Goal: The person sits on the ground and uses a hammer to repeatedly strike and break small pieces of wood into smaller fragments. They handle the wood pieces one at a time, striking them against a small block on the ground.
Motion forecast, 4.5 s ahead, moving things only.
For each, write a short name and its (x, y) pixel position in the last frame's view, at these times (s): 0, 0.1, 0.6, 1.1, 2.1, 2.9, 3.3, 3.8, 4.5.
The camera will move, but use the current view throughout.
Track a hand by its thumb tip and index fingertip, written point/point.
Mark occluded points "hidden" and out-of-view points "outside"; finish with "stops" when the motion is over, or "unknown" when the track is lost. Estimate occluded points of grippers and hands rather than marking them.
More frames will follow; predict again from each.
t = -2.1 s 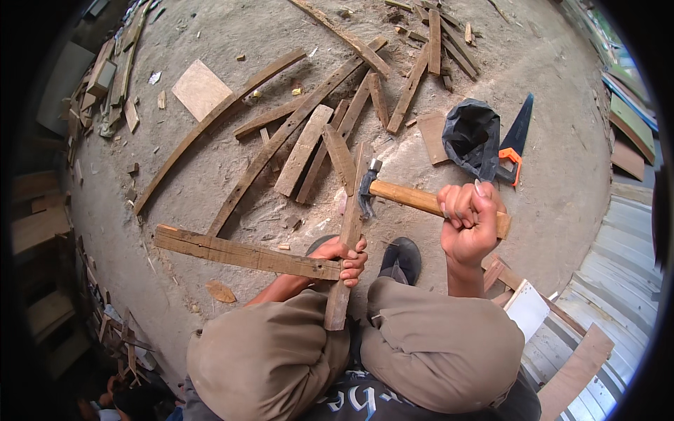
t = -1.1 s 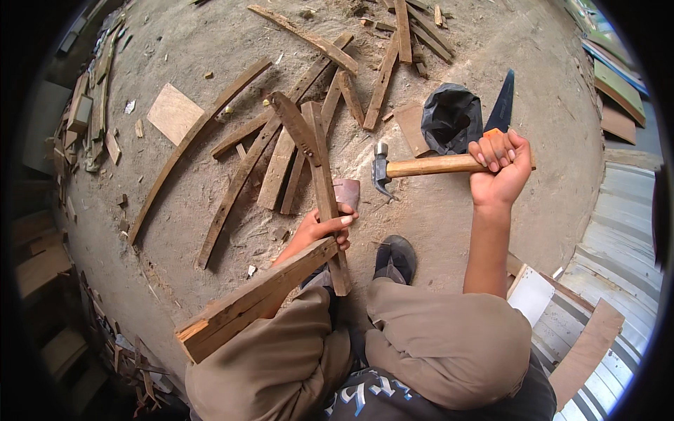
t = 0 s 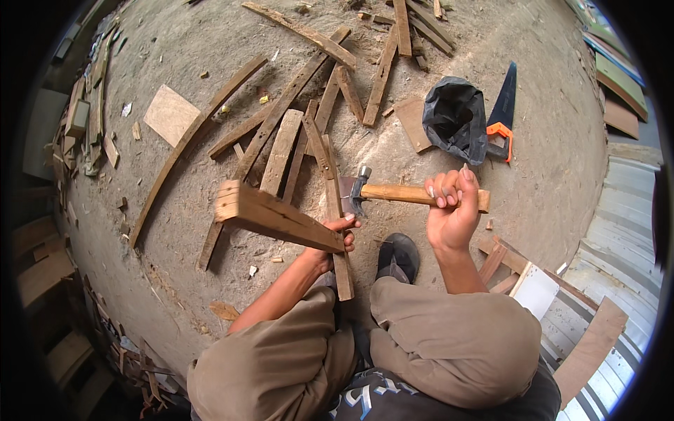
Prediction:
claw hammer with wooden handle: (409, 194) (407, 199) (405, 208) (398, 213) (418, 181) (406, 165) (406, 165) (401, 161) (365, 184)
short cracked wooden batten: (279, 219) (306, 217) (259, 241) (283, 302) (247, 278) (250, 271) (265, 295) (233, 247) (214, 250)
long wooden rail with short leg attached: (336, 216) (338, 215) (334, 214) (329, 215) (315, 217) (318, 219) (326, 217) (326, 223) (295, 200)
small metal nail: hidden hidden hidden hidden hidden (338, 227) (372, 209) hidden hidden
left hand: (351, 217)/(355, 220) (353, 220)/(353, 223) (351, 224)/(348, 218) (348, 239)/(346, 225) (333, 229)/(329, 219) (334, 229)/(332, 222) (335, 227)/(341, 228) (315, 215)/(340, 228) (284, 193)/(312, 204)
right hand: (467, 172)/(460, 198) (467, 174)/(461, 199) (457, 207)/(456, 224) (428, 197)/(442, 209) (498, 169)/(473, 181) (349, 235)/(343, 229) (389, 206)/(385, 203) (415, 179)/(425, 168) (377, 207)/(384, 197)

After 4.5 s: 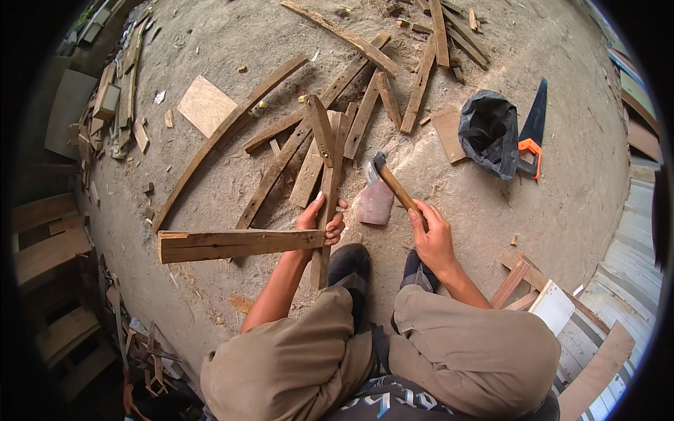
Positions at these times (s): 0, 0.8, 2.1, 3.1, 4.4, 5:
claw hammer with wooden handle: (398, 191) (391, 217) (400, 204) (396, 206) (414, 228) (435, 191)
short cracked wooden batten: (242, 243) (278, 294) (251, 216) (235, 164) (289, 160) (289, 160)
long wooden rail with short leg attached: (329, 200) (341, 216) (350, 173) (360, 147) (363, 159) (363, 159)
left hand: (318, 193)/(345, 205) (334, 219)/(354, 230) (334, 225)/(327, 203) (329, 187)/(313, 180) (353, 211)/(352, 187) (377, 230)/(379, 229)
right hand: (410, 213)/(416, 204) (402, 242)/(408, 226) (397, 220)/(395, 212) (407, 202)/(390, 235) (425, 221)/(420, 251) (432, 209)/(438, 204)

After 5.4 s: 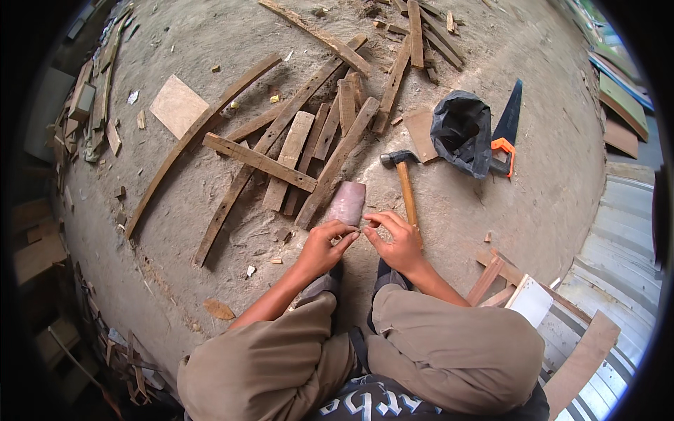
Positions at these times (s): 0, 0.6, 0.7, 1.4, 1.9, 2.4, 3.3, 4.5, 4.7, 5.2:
claw hammer with wooden handle: (408, 193) (408, 193) (408, 193) (408, 198) (439, 187) (439, 198) (587, 244) (392, 200) (393, 199) (351, 170)
short cracked wooden batten: (260, 162) (260, 162) (260, 162) (257, 158) (253, 187) (253, 188) (251, 170) (302, 210) (307, 197) (257, 224)
long wooden rail with short leg attached: (336, 161) (336, 161) (336, 161) (331, 160) (344, 165) (336, 154) (336, 152) (360, 172) (360, 172) (350, 180)
small metal nail: (360, 229) (473, 168) hidden hidden hidden hidden hidden hidden hidden hidden
left hand: (355, 237)/(356, 231) (313, 206)/(309, 196) (289, 195)/(281, 185) (217, 132)/(232, 136) (209, 159)/(226, 168) (234, 165)/(235, 172) (265, 136)/(261, 157) (218, 192)/(257, 178) (255, 193)/(285, 179) (248, 211)/(250, 203)
right hand: (370, 228)/(372, 216) (463, 175)/(471, 164) (439, 187)/(449, 174) (402, 213)/(412, 205) (425, 199)/(430, 202) (423, 214)/(417, 205) (496, 211)/(484, 170) (374, 221)/(380, 222) (370, 223)/(380, 219) (370, 183)/(368, 166)

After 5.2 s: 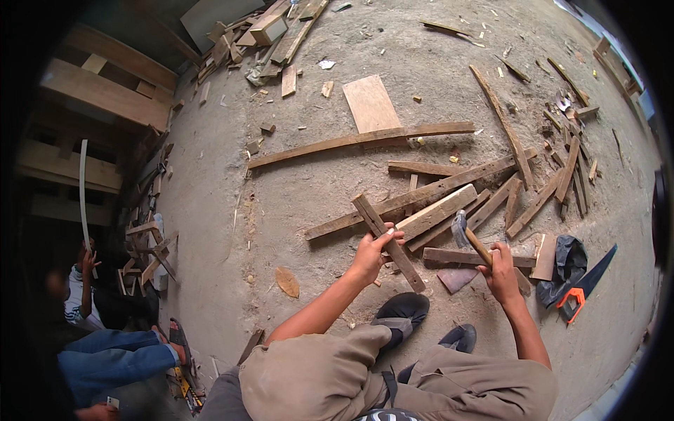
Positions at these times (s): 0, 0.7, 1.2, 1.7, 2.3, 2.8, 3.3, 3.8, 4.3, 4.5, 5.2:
claw hammer with wooden handle: (482, 250) (469, 254) (515, 232) (511, 290) (497, 288) (489, 282) (490, 281) (505, 271) (495, 276) (490, 280) (526, 276)
short cracked wooden batten: (389, 243) (372, 251) (434, 239) (476, 244) (470, 246) (473, 246) (474, 247) (475, 244) (474, 246) (475, 245) (486, 237)
long wooden rail with short leg attached: (477, 258) (476, 244) (496, 172) stops
left hand: (391, 229)/(391, 223) (346, 221)/(370, 228) (442, 253)/(435, 224) (470, 253)/(485, 237) (466, 253)/(468, 237) (465, 248)/(467, 234) (471, 254)/(470, 234) (472, 254)/(471, 232) (472, 254)/(470, 232) (471, 255)/(469, 233) (479, 245)/(474, 229)
right hand: (482, 268)/(490, 255) (485, 254)/(485, 249) (501, 247)/(511, 241) (494, 297)/(488, 301) (483, 296)/(482, 299) (480, 296)/(480, 301) (485, 294)/(486, 299) (492, 287)/(493, 291) (487, 290)/(489, 294) (485, 293)/(488, 297) (514, 290)/(510, 289)

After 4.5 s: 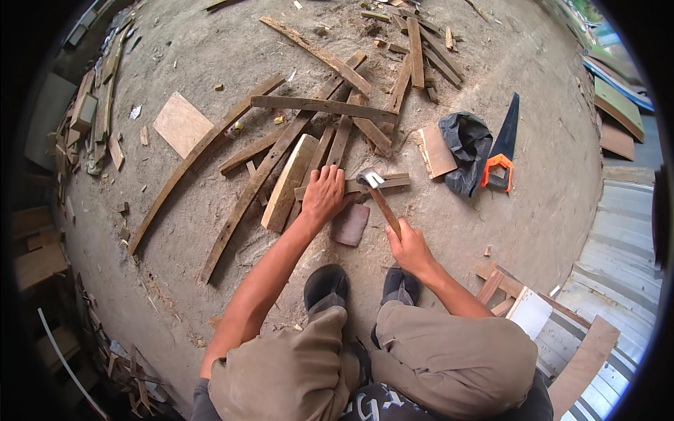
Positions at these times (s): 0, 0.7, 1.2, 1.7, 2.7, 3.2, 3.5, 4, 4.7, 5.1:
claw hammer with wooden handle: (386, 213) (422, 187) (393, 221) (377, 245) (389, 255) (390, 254) (389, 254) (388, 257) (382, 253) (376, 267)
short cracked wooden batten: (353, 186) (358, 173) (336, 147) (358, 176) (364, 200) (369, 196) (368, 194) (365, 199) (363, 201) (355, 212)
left hand: (355, 197)/(339, 179) (355, 185)/(340, 173) (326, 165)/(334, 182) (341, 195)/(335, 191) (340, 210)/(332, 210) (334, 209)/(324, 213) (333, 208)/(322, 215) (329, 207)/(317, 221) (331, 218)/(317, 211) (325, 229)/(310, 224)
right hand: (389, 228)/(396, 228) (415, 210)/(413, 209) (402, 250)/(403, 214) (388, 264)/(379, 238) (403, 267)/(384, 249) (403, 274)/(386, 250) (399, 276)/(385, 248) (406, 277)/(383, 253) (397, 271)/(383, 251) (385, 283)/(376, 264)

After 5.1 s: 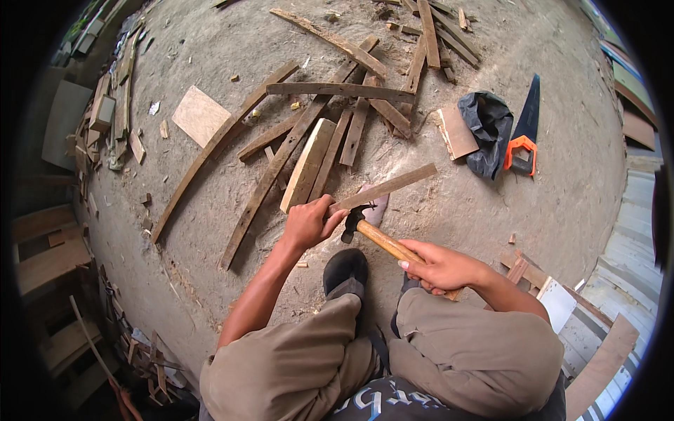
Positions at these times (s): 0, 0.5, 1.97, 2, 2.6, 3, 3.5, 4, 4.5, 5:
claw hammer with wooden handle: (394, 248) (394, 221) (394, 226) (394, 227) (394, 232) (390, 246) (378, 230) (376, 232) (408, 183) (410, 191)
short cracked wooden batten: (374, 193) (365, 171) (361, 162) (361, 163) (363, 168) (362, 181) (312, 152) (303, 147) (312, 158) (341, 163)
small metal nail: hidden hidden hidden hidden hidden hidden hidden hidden (358, 210) (379, 221)
left hand: (343, 211)/(329, 206) (341, 197)/(321, 194) (334, 197)/(316, 202) (334, 197)/(316, 202) (335, 200)/(337, 216) (331, 210)/(332, 229) (315, 186)/(325, 202) (344, 195)/(333, 190) (353, 206)/(343, 197) (372, 217)/(363, 210)
right hand: (403, 265)/(395, 246) (411, 244)/(404, 217) (409, 245)/(391, 224) (409, 245)/(391, 224) (413, 248)/(396, 232) (405, 259)/(391, 244) (395, 253)/(388, 226) (398, 258)/(391, 228) (420, 213)/(420, 188) (388, 228)/(386, 225)

